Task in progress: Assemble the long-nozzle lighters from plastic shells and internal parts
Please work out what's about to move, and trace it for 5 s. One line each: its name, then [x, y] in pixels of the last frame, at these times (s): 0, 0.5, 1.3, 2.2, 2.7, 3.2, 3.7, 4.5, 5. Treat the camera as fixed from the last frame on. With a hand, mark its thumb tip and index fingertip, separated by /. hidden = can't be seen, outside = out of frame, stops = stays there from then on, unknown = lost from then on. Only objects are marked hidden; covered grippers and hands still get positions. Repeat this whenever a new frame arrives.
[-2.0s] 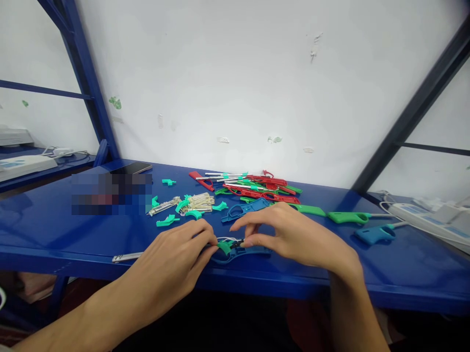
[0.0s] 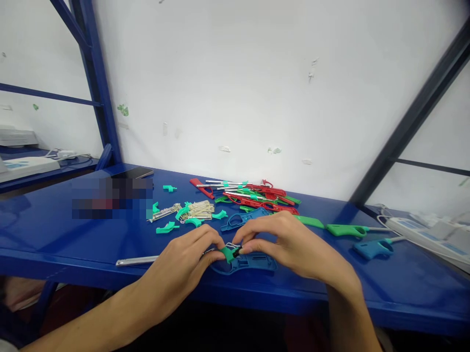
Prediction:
metal nozzle tube with green collar and wires: [141, 260] [141, 260] [145, 259] [139, 260] [138, 260] [153, 249] [155, 248] [160, 247] [160, 247]
green plastic trigger: [229, 254] [229, 253] [230, 255] [228, 260] [228, 263] [230, 265] stops
small black piezo igniter: [237, 251] [238, 250] [239, 253] [239, 262] [238, 265] [238, 267] stops
left hand: [220, 247]/[222, 254] [223, 247]/[222, 253] [223, 251]/[226, 254] [213, 250]/[229, 256] [212, 253]/[228, 259] [226, 275]/[232, 265] [226, 276]/[231, 271] stops
right hand: [238, 250]/[231, 250] [240, 250]/[236, 251] [239, 257]/[233, 253] [243, 271]/[240, 264] [239, 278]/[248, 269] [239, 280]/[252, 271] [241, 283]/[251, 271] [250, 264]/[250, 273] [246, 261]/[253, 272]

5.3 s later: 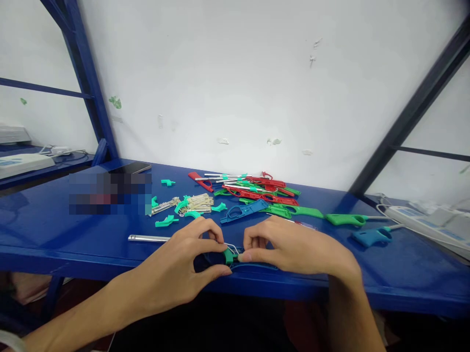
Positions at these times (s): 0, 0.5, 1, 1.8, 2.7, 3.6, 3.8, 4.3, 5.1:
blue lighter shell half: [242, 264] [228, 261] stops
metal nozzle tube with green collar and wires: [158, 239] [185, 241] [187, 239] [190, 240] [189, 244] [191, 247] [192, 246] [194, 247] [196, 247]
left hand: [227, 264]/[232, 259] [205, 242]/[214, 227] [196, 243]/[202, 243] [194, 246]/[210, 236] [197, 248]/[204, 248] [196, 251]/[202, 254] [196, 249]/[201, 251] [196, 252]/[204, 254] [201, 255]/[211, 248]
right hand: [237, 258]/[253, 264] [235, 261]/[250, 259] [240, 274]/[248, 258] [240, 274]/[249, 259] [216, 251]/[212, 243] [215, 252]/[215, 254] [220, 245]/[215, 254] [220, 245]/[218, 254] [223, 270]/[222, 243]

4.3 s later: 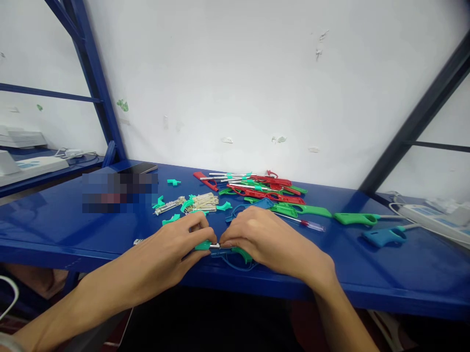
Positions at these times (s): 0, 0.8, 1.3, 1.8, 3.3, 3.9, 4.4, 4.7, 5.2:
blue lighter shell half: [236, 261] [236, 261] [237, 258] [240, 259] [250, 258] stops
metal nozzle tube with green collar and wires: [201, 245] [203, 245] [207, 248] [219, 248] [147, 244] stops
left hand: [202, 250]/[210, 252] [208, 253]/[217, 246] [210, 254]/[218, 255] [207, 250]/[220, 257] [209, 248]/[229, 254] [206, 250]/[229, 255] [204, 249]/[231, 254] [205, 248]/[229, 253] [207, 247]/[228, 252]
right hand: [225, 244]/[223, 252] [229, 268]/[227, 241] [234, 279]/[227, 249] [234, 280]/[226, 251] [248, 246]/[242, 252] [246, 246]/[242, 251] [249, 243]/[245, 252] [252, 246]/[244, 256] [257, 245]/[252, 244]

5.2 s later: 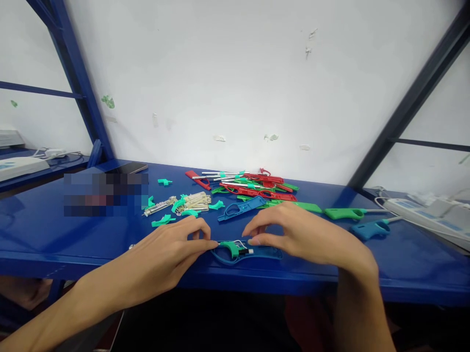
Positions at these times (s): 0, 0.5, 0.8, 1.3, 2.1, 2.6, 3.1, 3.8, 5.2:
metal nozzle tube with green collar and wires: [132, 247] [134, 245] [134, 245] [136, 245] [137, 244] [136, 245] [174, 245] stops
left hand: [198, 247]/[220, 252] [201, 248]/[219, 257] [200, 248]/[220, 253] [198, 247]/[222, 250] [199, 248]/[223, 250] [199, 248]/[223, 248] [193, 224]/[206, 221] [168, 199]/[174, 200] [173, 210]/[177, 212]
right hand: [248, 243]/[243, 242] [244, 254]/[238, 248] [245, 254]/[245, 256] [241, 254]/[235, 244] [240, 253]/[239, 251] [241, 242]/[240, 252] [257, 226]/[255, 232] [298, 169]/[302, 175] [301, 227]/[294, 227]

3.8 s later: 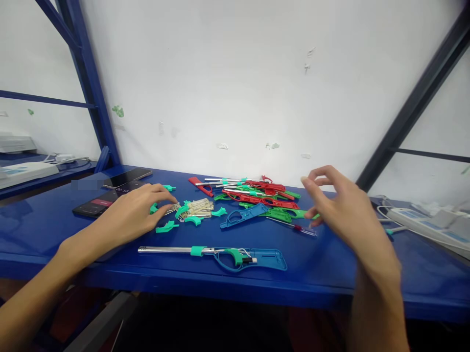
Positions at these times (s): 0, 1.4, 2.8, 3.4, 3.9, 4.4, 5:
clear lighter gas tank: [169, 210] [169, 210] [169, 210] [169, 210] [165, 203] [199, 234] [252, 188]
left hand: [172, 205]/[178, 206] [176, 216]/[180, 218] [183, 217]/[183, 223] [165, 200]/[171, 203] [168, 201]/[167, 200] [199, 235]/[205, 233] [161, 209]/[162, 209]
right hand: [300, 178]/[304, 184] [304, 236]/[297, 235] [303, 236]/[297, 235] [290, 227]/[297, 236] [291, 220]/[294, 227] [203, 272]/[196, 219] [271, 193]/[257, 184]

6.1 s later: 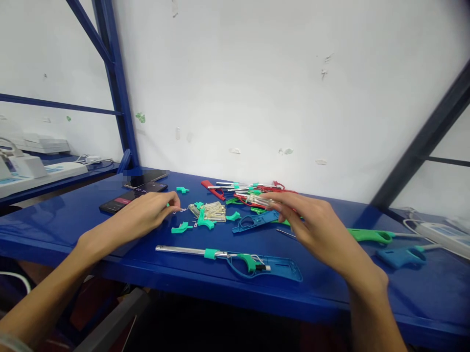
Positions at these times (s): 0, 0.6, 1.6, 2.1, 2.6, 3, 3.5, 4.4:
clear lighter gas tank: [258, 200] [244, 215] [226, 232] [216, 234] [213, 234] [270, 225] [288, 259] [288, 260]
left hand: [179, 207]/[175, 214] [210, 215]/[215, 217] [218, 225]/[197, 234] [216, 229]/[186, 239] [217, 229]/[185, 234] [225, 229]/[227, 235] [264, 250]/[261, 258] [273, 259]/[260, 263]
right hand: [277, 205]/[259, 199] [260, 217]/[241, 204] [242, 230]/[231, 227] [255, 229]/[225, 232] [248, 229]/[222, 233] [277, 234]/[267, 228] [303, 268]/[294, 270] [305, 265]/[299, 274]

